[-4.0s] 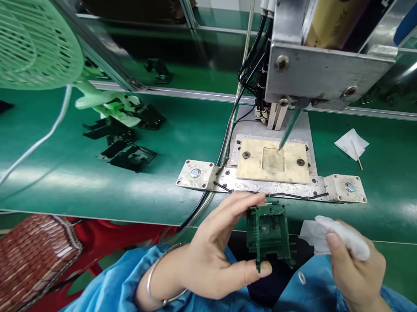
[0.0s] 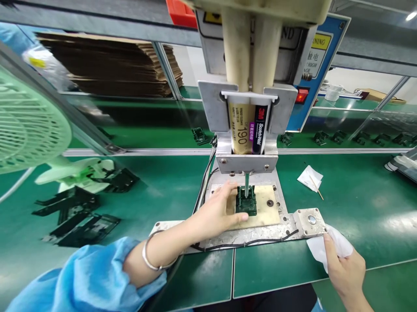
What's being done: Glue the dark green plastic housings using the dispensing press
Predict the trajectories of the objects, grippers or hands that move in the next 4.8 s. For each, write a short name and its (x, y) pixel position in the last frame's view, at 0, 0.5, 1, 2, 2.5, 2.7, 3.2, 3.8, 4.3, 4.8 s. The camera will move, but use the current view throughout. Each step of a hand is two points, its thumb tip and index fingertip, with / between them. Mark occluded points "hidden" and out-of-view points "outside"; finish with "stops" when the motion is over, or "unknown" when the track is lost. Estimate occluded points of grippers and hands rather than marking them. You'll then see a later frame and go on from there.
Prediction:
white wiping cloth: (329, 246) (321, 232) (323, 231) stops
left hand: (247, 217)/(241, 186) (181, 222)/(184, 209) (174, 219)/(177, 213) (176, 218)/(178, 214) (174, 222)/(176, 217) (174, 223)/(176, 217) (180, 222)/(177, 214) (179, 220)/(179, 214) (178, 220)/(178, 215) (221, 226)/(213, 192)
right hand: (326, 235)/(326, 233) (310, 212)/(313, 214) (312, 213)/(317, 216) (313, 214)/(319, 221) unknown

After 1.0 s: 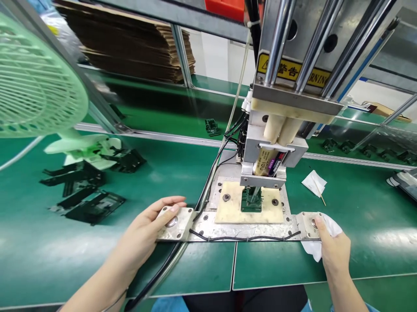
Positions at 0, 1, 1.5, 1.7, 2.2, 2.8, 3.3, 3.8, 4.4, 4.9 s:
dark green plastic housing: (251, 199) (251, 199) (251, 199) (251, 199) (251, 199) (251, 199) (251, 199) (251, 199) (248, 223) outside
white wiping cloth: (322, 235) (324, 235) (324, 235) (324, 235) (324, 234) (324, 234) (324, 234) (324, 234) (323, 234) outside
left hand: (183, 205)/(182, 200) (184, 204)/(183, 200) (181, 208)/(182, 204) (181, 209)/(182, 203) (188, 208)/(183, 200) (187, 206)/(185, 201) (186, 207)/(184, 202) (229, 217)/(222, 183) (255, 209)/(248, 215) (254, 299)/outside

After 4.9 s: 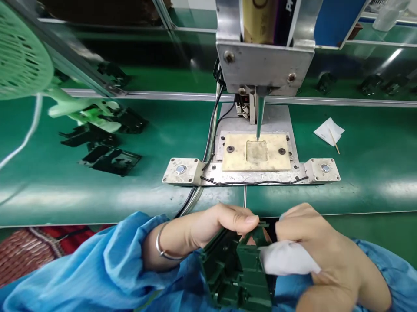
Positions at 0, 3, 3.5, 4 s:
dark green plastic housing: (236, 270) (195, 76) stops
dark green plastic housing: (129, 120) (163, 120) (174, 129) (183, 128)
white wiping cloth: (289, 258) hidden hidden (337, 195)
left hand: (254, 222)/(245, 245) (170, 117)/(164, 114) (168, 122)/(137, 103) (190, 129)/(175, 115)

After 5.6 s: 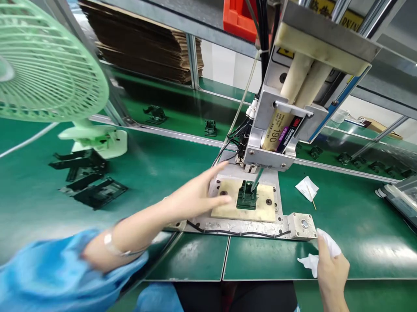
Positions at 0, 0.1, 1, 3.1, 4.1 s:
white wiping cloth: (322, 252) (320, 246) (315, 235) (312, 238) (312, 239)
left hand: (232, 200)/(227, 164) (205, 191)/(202, 174) (189, 203)/(186, 196) (184, 199)/(183, 198) (183, 198)/(183, 197)
right hand: (318, 234)/(318, 235) (316, 225)/(314, 228) (309, 216)/(311, 217) (307, 218)/(312, 222) (306, 219)/(309, 220)

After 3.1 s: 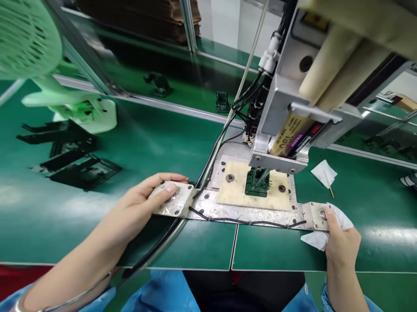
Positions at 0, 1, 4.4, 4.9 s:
dark green plastic housing: (257, 182) (257, 182) (203, 108) (212, 103)
dark green plastic housing: (158, 84) (158, 84) (158, 84) (173, 85)
white wiping cloth: (327, 227) (327, 228) (335, 237) (333, 236)
left hand: (181, 183)/(183, 180) (181, 181)/(183, 179) (208, 106)/(198, 97) (181, 90)/(175, 85)
right hand: (324, 207)/(326, 210) (322, 208)/(324, 208) (331, 222)/(332, 229) unknown

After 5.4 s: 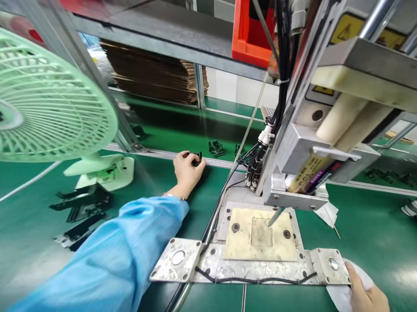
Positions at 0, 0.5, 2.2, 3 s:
dark green plastic housing: (196, 159) (198, 201) (262, 225) (262, 225)
white wiping cloth: (351, 287) (347, 285) (347, 285) (340, 281)
left hand: (204, 160)/(199, 163) (205, 202)/(198, 188) (315, 204)/(300, 215) (210, 231)/(199, 216)

